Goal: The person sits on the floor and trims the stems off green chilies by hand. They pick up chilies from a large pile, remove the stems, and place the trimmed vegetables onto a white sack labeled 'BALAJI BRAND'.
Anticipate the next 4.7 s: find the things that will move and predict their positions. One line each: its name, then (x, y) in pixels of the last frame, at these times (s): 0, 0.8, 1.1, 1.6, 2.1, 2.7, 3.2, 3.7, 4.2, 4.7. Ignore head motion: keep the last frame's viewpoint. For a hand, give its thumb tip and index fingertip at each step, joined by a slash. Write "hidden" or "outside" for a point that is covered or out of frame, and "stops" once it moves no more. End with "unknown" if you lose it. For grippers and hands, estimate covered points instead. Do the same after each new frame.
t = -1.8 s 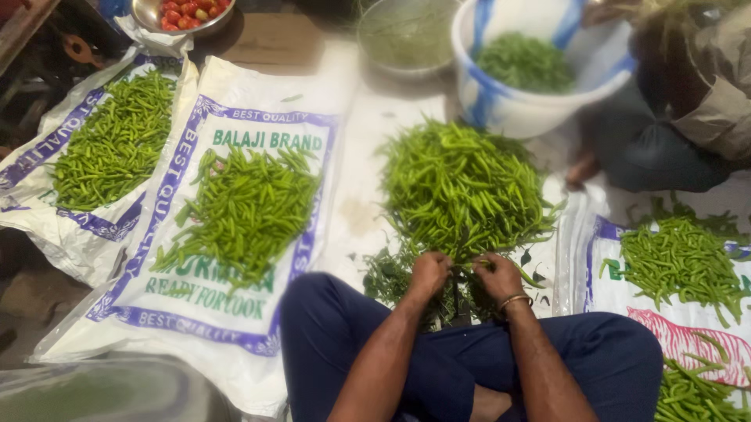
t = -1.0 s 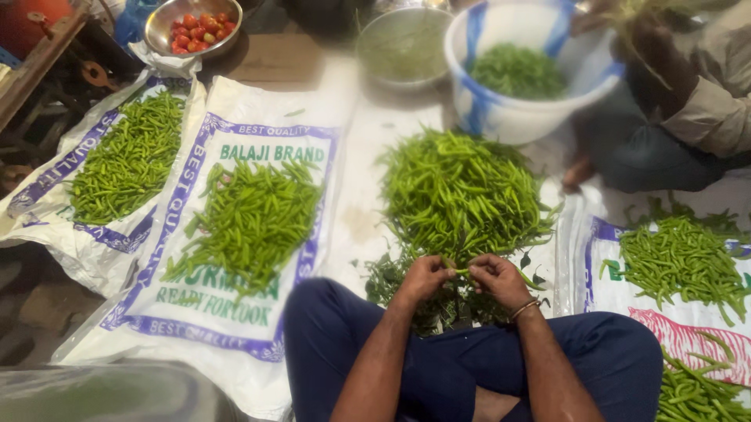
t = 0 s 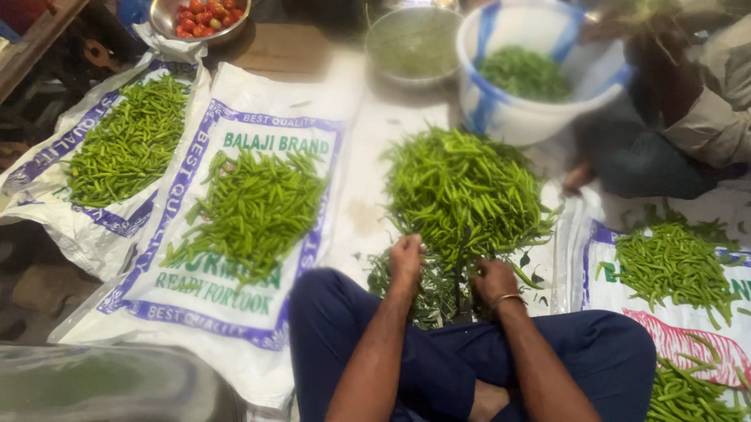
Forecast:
left hand: (418, 237)/(420, 239) (450, 258)/(449, 255) (456, 281)/(454, 269) (458, 269)/(456, 260) (371, 224)/(372, 226) (439, 249)/(437, 248) (447, 269)/(439, 272) (459, 273)/(458, 265) (386, 221)/(368, 220) (448, 257)/(444, 260)
right hand: (474, 276)/(478, 267) (478, 268)/(474, 257) (474, 275)/(475, 249) (471, 270)/(470, 262) (558, 251)/(557, 253) (485, 276)/(481, 273) (477, 274)/(478, 280) (476, 271)/(474, 263) (559, 251)/(555, 251) (512, 283)/(512, 286)

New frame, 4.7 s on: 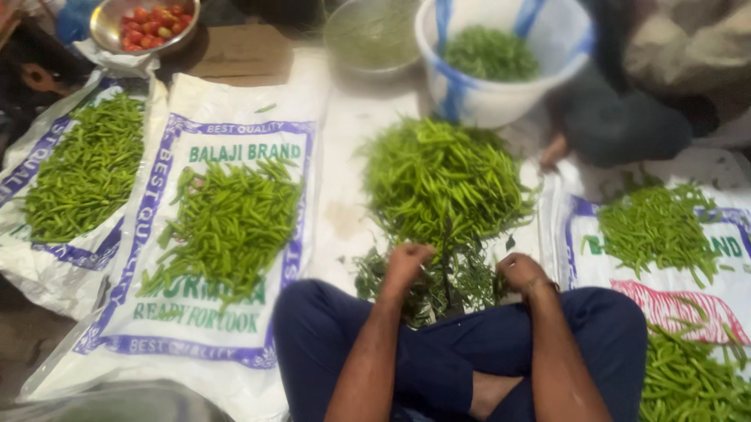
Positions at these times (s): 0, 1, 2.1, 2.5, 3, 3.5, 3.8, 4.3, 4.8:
green chili: hidden hidden (472, 256) (450, 269) (444, 260) (445, 262) hidden hidden hidden
green chili: hidden hidden hidden hidden hidden hidden hidden (480, 227) (500, 241)
left hand: (431, 249)/(428, 252) (436, 253)/(425, 242) (437, 257)/(435, 253) (434, 271)/(431, 270) (449, 268)/(448, 256) (438, 257)/(437, 260) (346, 226)/(350, 227) (394, 234)/(399, 237) (416, 241)/(415, 245)
right hand: (498, 266)/(498, 270) (501, 235)/(504, 230) (460, 258)/(460, 257) (459, 269)/(459, 267) (462, 259)/(459, 254) (454, 259)/(457, 260) (534, 225)/(530, 224) (477, 225)/(478, 216) (511, 232)/(512, 239)

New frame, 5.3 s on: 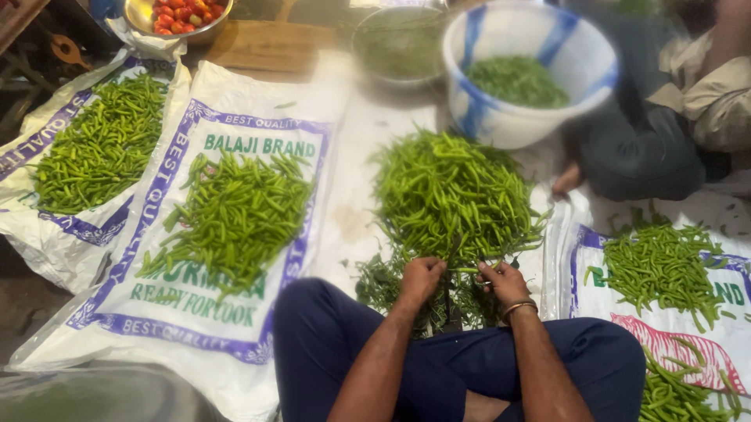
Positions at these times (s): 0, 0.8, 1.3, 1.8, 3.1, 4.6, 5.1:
green chili: (467, 270) (450, 273) (452, 277) hidden hidden hidden hidden
green chili: hidden hidden hidden hidden (472, 270) (497, 267) (489, 272)
left hand: (443, 264)/(442, 264) (456, 282)/(456, 266) (439, 268)/(439, 258) (411, 243)/(416, 245) (428, 280)/(423, 280) (426, 211)/(420, 208) (419, 246)/(417, 247)
right hand: (480, 264)/(481, 272) (467, 273)/(464, 271) (468, 281)/(469, 277) (474, 254)/(465, 240) (479, 267)/(474, 265) (489, 262)/(490, 257) (473, 270)/(471, 271)

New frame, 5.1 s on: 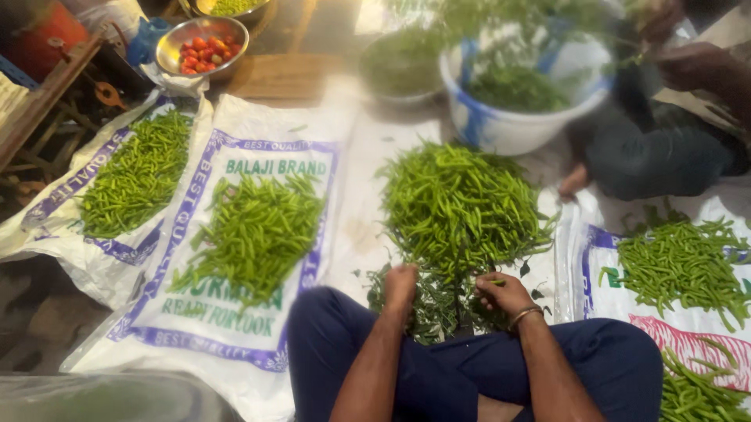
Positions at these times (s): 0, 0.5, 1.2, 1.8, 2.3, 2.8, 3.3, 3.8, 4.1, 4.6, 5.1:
green chili: (493, 282) (477, 283) (473, 285) (455, 282) hidden hidden hidden hidden hidden hidden hidden
green chili: hidden hidden hidden hidden hidden hidden (494, 278) (478, 292) (456, 283) (451, 281) hidden
left hand: (420, 258)/(419, 260) (451, 283)/(451, 281) (451, 285)/(449, 284) (457, 286)/(454, 277) (373, 235)/(371, 236) (448, 224)/(443, 225) (447, 273)/(445, 270) (449, 292)/(444, 291) (460, 297)/(460, 285) (453, 287)/(452, 283) (452, 258)/(445, 259)
right hand: (477, 281)/(476, 282) (472, 282)/(470, 281) (471, 285)/(470, 284) (468, 283)/(467, 276) (560, 255)/(556, 255) (495, 273)/(493, 271) (480, 274)/(478, 276) (472, 290)/(473, 291) (474, 284)/(472, 274) (470, 284)/(470, 281) (502, 267)/(504, 262)

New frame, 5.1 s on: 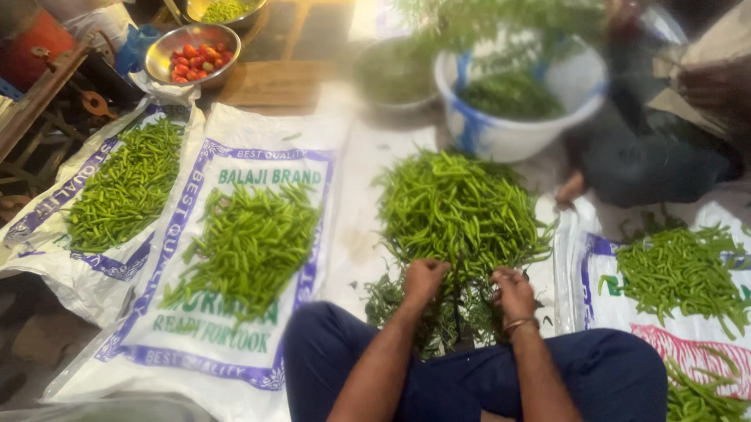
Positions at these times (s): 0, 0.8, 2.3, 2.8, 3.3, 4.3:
green chili: (495, 285) (480, 288) hidden hidden hidden hidden
green chili: hidden hidden hidden hidden (496, 293) (442, 288)
left hand: (446, 266)/(440, 267) (441, 281)/(440, 276) (332, 253)/(336, 251) (408, 257)/(413, 265) (421, 272)/(420, 273) (444, 296)/(444, 285)
right hand: (496, 275)/(498, 269) (467, 288)/(466, 285) (562, 273)/(565, 268) (453, 256)/(464, 255) (477, 294)/(475, 287) (462, 288)/(459, 285)

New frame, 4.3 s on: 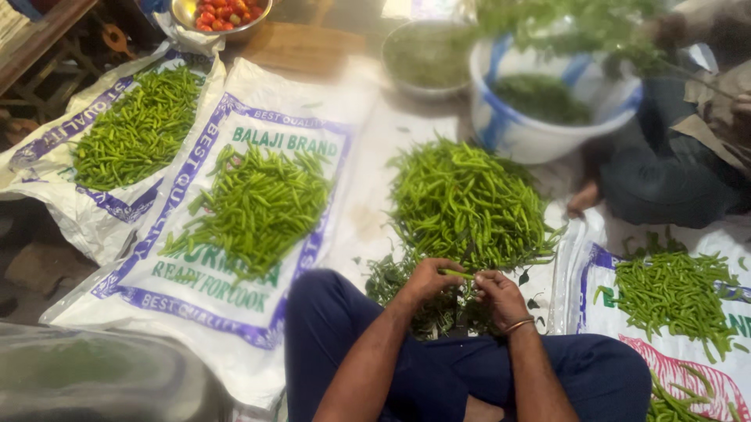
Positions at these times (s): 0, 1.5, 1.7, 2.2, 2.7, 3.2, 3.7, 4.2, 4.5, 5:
green chili: hidden (486, 286) (483, 285) (458, 279) (451, 275) hidden hidden hidden hidden hidden
green chili: hidden hidden hidden hidden hidden hidden (479, 292) (469, 286) (464, 285) (459, 280)
left hand: (462, 282)/(462, 271) (445, 267)/(442, 267) (450, 274)/(448, 270) (457, 290)/(459, 279) (452, 280)/(451, 276) (400, 237)/(404, 240) (428, 250)/(430, 257) (447, 277)/(446, 277) (459, 293)/(457, 284) (457, 284)/(456, 281)
right hand: (479, 276)/(476, 274) (471, 283)/(471, 281) (470, 281)/(470, 282) (471, 282)/(466, 273) (466, 282)/(466, 278) (484, 253)/(491, 253) (493, 294)/(490, 289) (484, 290)/(483, 285) (481, 295)/(480, 289) (472, 284)/(480, 272)

